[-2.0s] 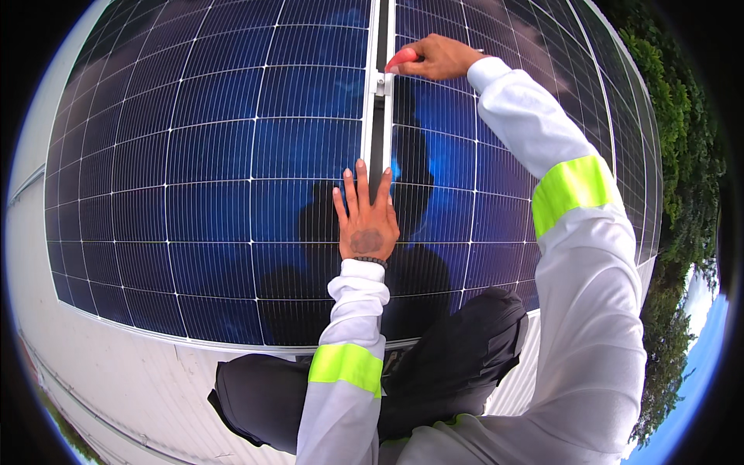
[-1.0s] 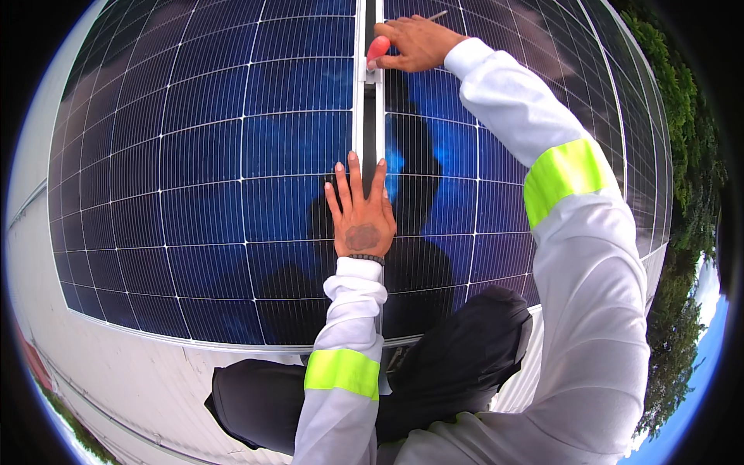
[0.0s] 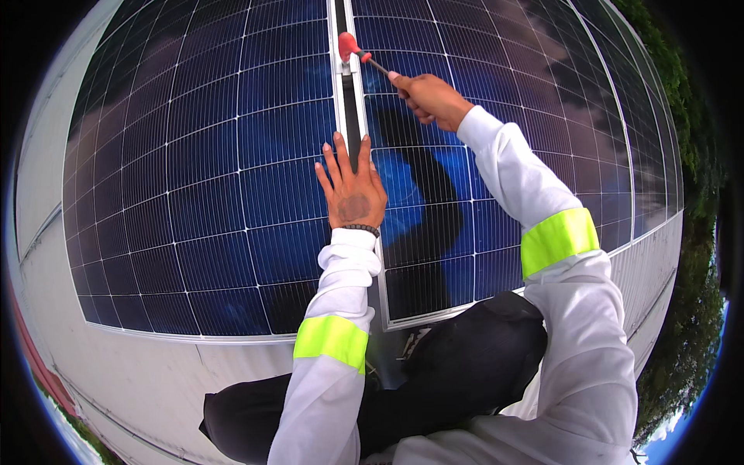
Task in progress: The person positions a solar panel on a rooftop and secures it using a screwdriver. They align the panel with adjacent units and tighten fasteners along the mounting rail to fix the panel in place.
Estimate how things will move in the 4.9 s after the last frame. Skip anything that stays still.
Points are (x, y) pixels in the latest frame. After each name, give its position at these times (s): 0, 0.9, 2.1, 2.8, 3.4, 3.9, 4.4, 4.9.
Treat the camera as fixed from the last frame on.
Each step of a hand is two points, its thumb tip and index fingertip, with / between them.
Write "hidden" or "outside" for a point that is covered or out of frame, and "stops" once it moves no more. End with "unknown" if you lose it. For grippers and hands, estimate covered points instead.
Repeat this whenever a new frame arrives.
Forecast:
red T-handle hex screwdriver: (362, 55) (325, 51) (374, 35) (354, 39) (360, 35) (386, 63) (360, 57) (327, 54)
left hand: (370, 167)/(364, 136) (371, 182)/(366, 152) (371, 175)/(366, 142) unknown
right hand: (390, 73)/(402, 99) (295, 22)/(277, 27) (369, 42)/(371, 38) (360, 40)/(348, 34) (384, 20)/(400, 17) (397, 63)/(412, 74) (382, 66)/(396, 87) (288, 34)/(272, 42)

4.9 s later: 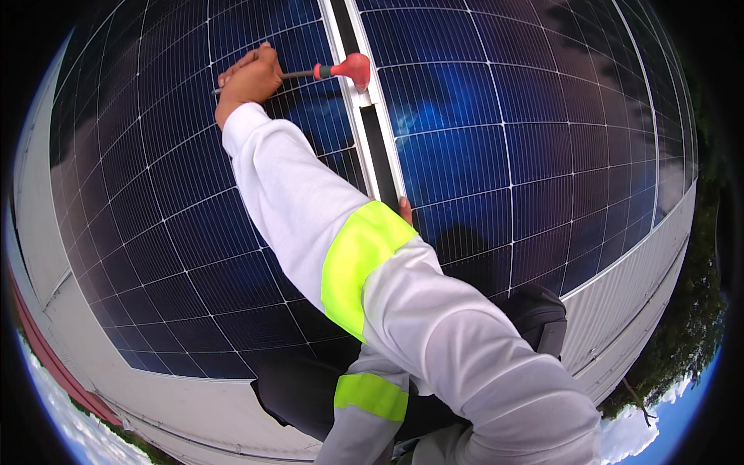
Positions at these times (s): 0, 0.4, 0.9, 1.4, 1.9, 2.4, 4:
red T-handle hex screwdriver: (332, 71) (347, 64) (252, 44) (372, 45) (367, 51) (362, 50) (331, 72)
left hand: (425, 242)/(404, 211) (422, 229)/(401, 199) (408, 220)/(397, 189) unknown
right hand: (271, 50)/(252, 69) (332, 41)/(313, 47) (252, 67)/(273, 57) (376, 56)/(370, 44) (373, 46)/(360, 36) (385, 57)/(363, 29) (266, 46)/(239, 60)

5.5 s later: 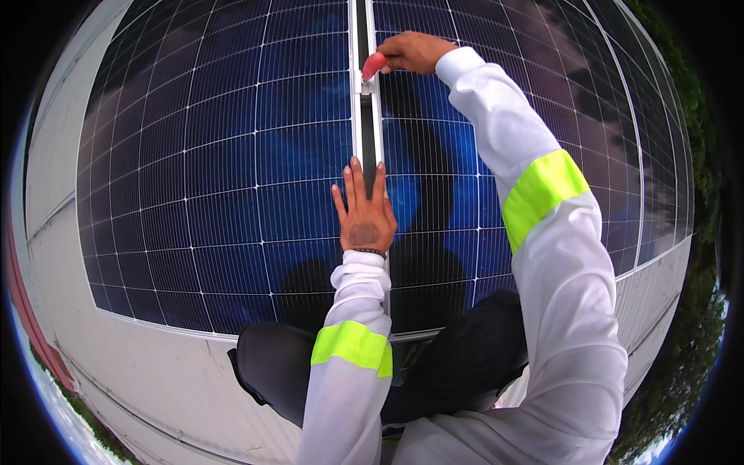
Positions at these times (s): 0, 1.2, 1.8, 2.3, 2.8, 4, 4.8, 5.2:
red T-handle hex screwdriver: (379, 60) (366, 60) (386, 65) (379, 79) (350, 69) (388, 61) (372, 59) (376, 58)
left hand: (381, 197)/(380, 164) (378, 197)/(377, 165) (383, 196)/(381, 164) (385, 200)/(381, 166) (390, 211)/(385, 181) (385, 196)/(382, 164) (381, 196)/(379, 163) unknown
right hand: (381, 67)/(381, 61) (382, 62)/(362, 44) (417, 74)/(443, 82) (409, 87)/(399, 125) (302, 35)/(283, 40) (393, 66)/(393, 61) (383, 59)/(385, 54) (386, 58)/(382, 33)

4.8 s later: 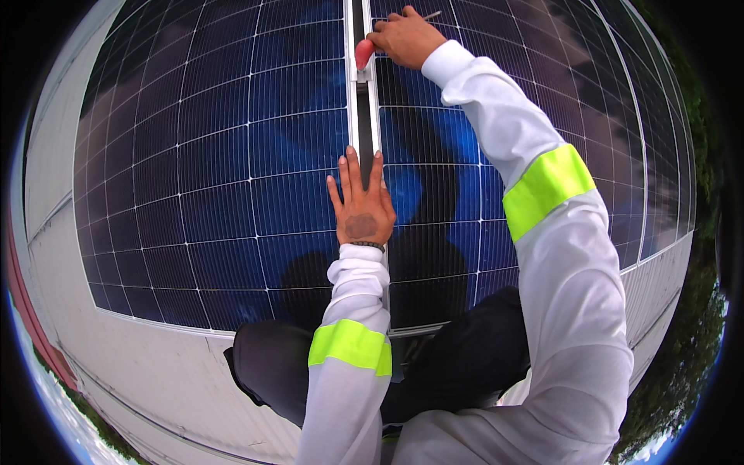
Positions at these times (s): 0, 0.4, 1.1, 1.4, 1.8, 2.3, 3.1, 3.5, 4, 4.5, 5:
red T-handle hex screwdriver: (369, 46) (373, 45) (376, 66) (347, 70) (371, 53) (350, 80) (365, 45) (366, 44) (366, 43) (382, 59) (369, 72)
right hand: (379, 46)/(382, 41) (383, 45)/(379, 20) (411, 89)/(413, 120) (309, 96)/(307, 106) (299, 35)/(290, 37) (266, 33)/(268, 42) (375, 38)/(361, 34) (377, 51)/(378, 29) (400, 32)/(419, 28) (413, 75)/(443, 104) (377, 92)/(377, 123)

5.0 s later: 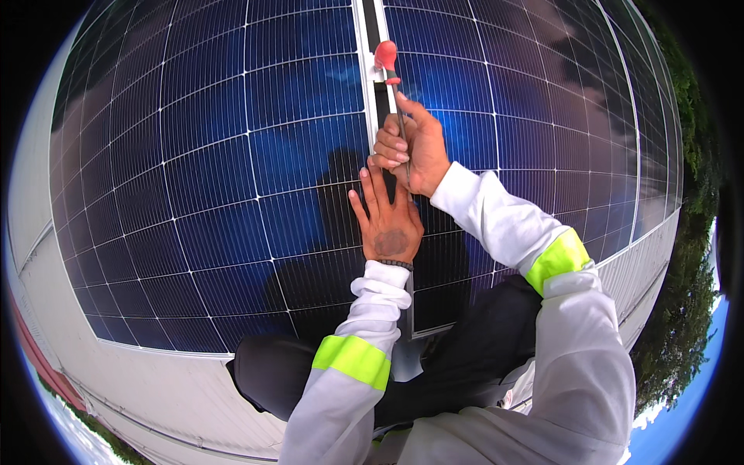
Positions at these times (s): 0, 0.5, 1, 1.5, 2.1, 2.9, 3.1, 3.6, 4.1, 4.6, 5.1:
red T-handle hex screwdriver: (391, 72) (349, 57) (312, 14) (387, 35) (378, 38) (393, 42) (399, 42) (399, 58) (406, 65) (386, 73) (349, 59)
left hand: (408, 200)/(397, 165) (414, 218)/(399, 181) (406, 204)/(390, 169) (414, 194)/(396, 157) (413, 194)/(396, 156) (412, 194)/(394, 157) (413, 195)/(395, 157) (411, 189)/(396, 154) (412, 197)/(399, 162) (426, 215)/(403, 179) (412, 212)/(401, 176)
right hand: (399, 94)/(400, 131) (288, 45)/(274, 62) (308, 15)/(293, 27) (376, 51)/(378, 36) (370, 55)/(376, 36) (407, 42)/(417, 16) (436, 34)/(462, 43) (445, 87)/(460, 105) (450, 67)/(456, 110) (360, 104)/(337, 126) (279, 49)/(264, 56)

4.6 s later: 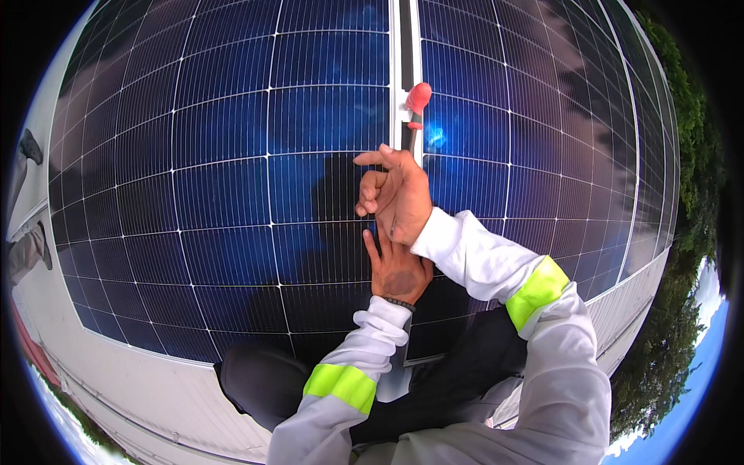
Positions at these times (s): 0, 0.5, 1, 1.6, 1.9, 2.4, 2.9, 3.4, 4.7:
red T-handle hex screwdriver: (417, 116) (379, 91) (394, 87) (421, 79) (411, 77) (410, 71) (420, 68) (422, 66) (587, 138)
left hand: (431, 253)/(413, 217) (416, 247)/(411, 212) (407, 229)/(401, 196) (408, 228)/(408, 196) (411, 228)/(410, 197) (407, 229)/(407, 198) (408, 229)/(407, 197) (408, 225)/(407, 194) (386, 221)/(379, 188)
right hand: (388, 146)/(360, 161) (309, 70)/(294, 75) (380, 79)/(371, 77) (409, 79)/(419, 75) (407, 76)/(411, 82) (406, 74)/(407, 77) (457, 71)/(472, 72) (464, 73)/(479, 78) (536, 164)/(515, 178)

